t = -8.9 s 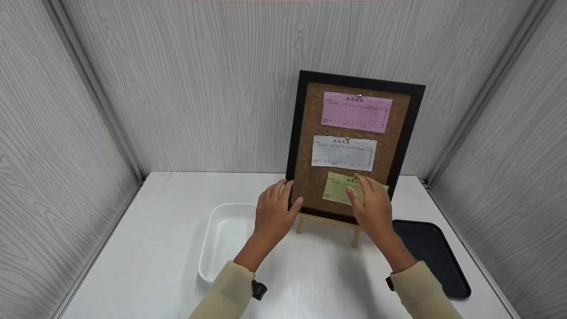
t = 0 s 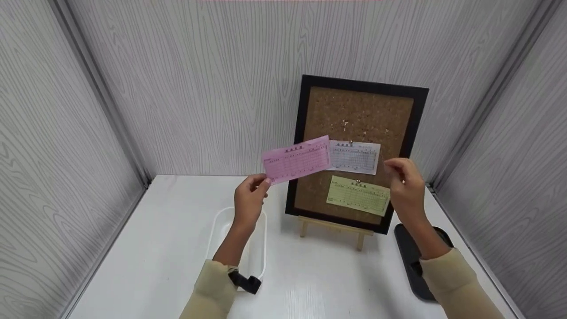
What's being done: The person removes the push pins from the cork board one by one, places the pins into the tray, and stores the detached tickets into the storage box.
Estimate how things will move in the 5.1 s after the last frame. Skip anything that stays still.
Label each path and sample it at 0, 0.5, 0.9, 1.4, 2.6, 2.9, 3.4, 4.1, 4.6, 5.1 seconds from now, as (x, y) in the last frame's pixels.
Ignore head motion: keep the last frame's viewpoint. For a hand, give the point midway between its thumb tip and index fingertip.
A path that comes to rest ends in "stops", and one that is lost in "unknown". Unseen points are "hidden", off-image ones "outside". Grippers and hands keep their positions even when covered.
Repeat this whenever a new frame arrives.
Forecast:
pink paper ticket: (297, 159) (258, 196) (243, 211) (238, 220) (229, 232) (227, 238) (230, 245) (232, 248) (232, 249) (226, 254)
small metal push pin: (384, 162) (407, 198) (418, 223) (412, 244) (414, 256) (413, 258) (417, 263) (420, 265) (422, 267) hidden
left hand: (266, 174) (234, 212) (221, 226) (217, 233) (205, 245) (205, 247) (214, 246) (221, 253) (227, 246) (246, 227)
right hand: (383, 162) (404, 197) (414, 220) (408, 238) (410, 254) (410, 255) (413, 259) (418, 260) (416, 251) (405, 231)

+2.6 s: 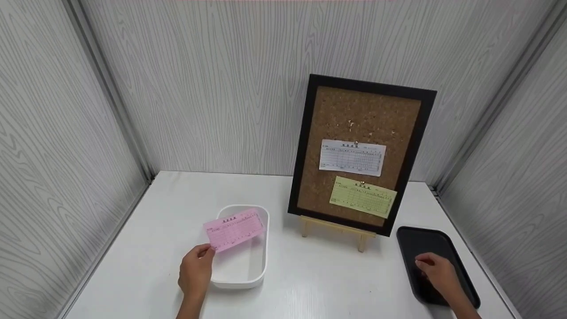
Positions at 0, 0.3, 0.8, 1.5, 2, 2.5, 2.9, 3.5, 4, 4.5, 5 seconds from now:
pink paper ticket: (234, 229) (232, 235) (235, 242) (237, 245) (238, 246) (233, 251) stops
small metal push pin: (416, 260) (416, 261) (419, 266) (422, 269) (424, 270) hidden hidden hidden hidden hidden hidden
left hand: (207, 242) (207, 243) (216, 243) (223, 250) (229, 244) (249, 225) (268, 211) (290, 192) (307, 171) (315, 161) (316, 157)
right hand: (412, 257) (412, 258) (415, 262) (420, 263) (419, 254) (408, 234) (400, 225) (383, 211) (373, 188) (364, 166) (355, 150)

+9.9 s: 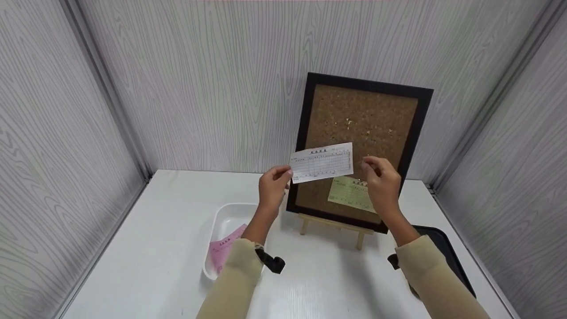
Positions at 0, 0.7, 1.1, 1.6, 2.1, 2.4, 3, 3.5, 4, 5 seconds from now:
white paper ticket: (322, 163) (295, 186) (278, 200) (258, 210) (236, 223) (232, 228) (237, 237) (241, 238) stops
small metal push pin: (362, 159) (394, 193) (410, 215) (426, 236) (429, 247) (428, 249) (427, 250) (422, 256) (424, 261) (412, 266)
left hand: (287, 166) (261, 192) (242, 207) (221, 220) (204, 231) (201, 235) (208, 237) (214, 239) (212, 239) (247, 221)
right hand: (359, 158) (390, 191) (406, 211) (421, 231) (426, 241) (425, 243) (422, 244) (419, 251) (420, 256) (416, 235)

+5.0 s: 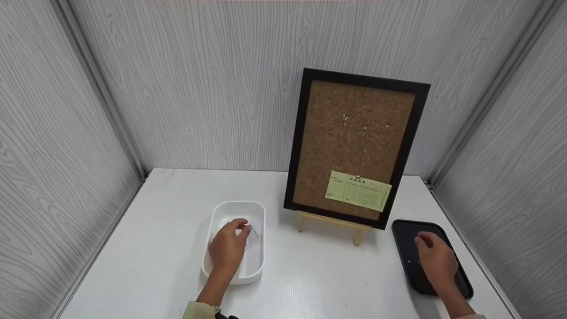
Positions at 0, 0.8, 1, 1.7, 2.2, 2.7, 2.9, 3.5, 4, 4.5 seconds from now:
left hand: (245, 219) (287, 204) (296, 200) (313, 189) (322, 183) (324, 182) (324, 182) (326, 179) stops
right hand: (413, 230) (394, 213) (389, 209) (368, 191) (356, 178) (354, 175) stops

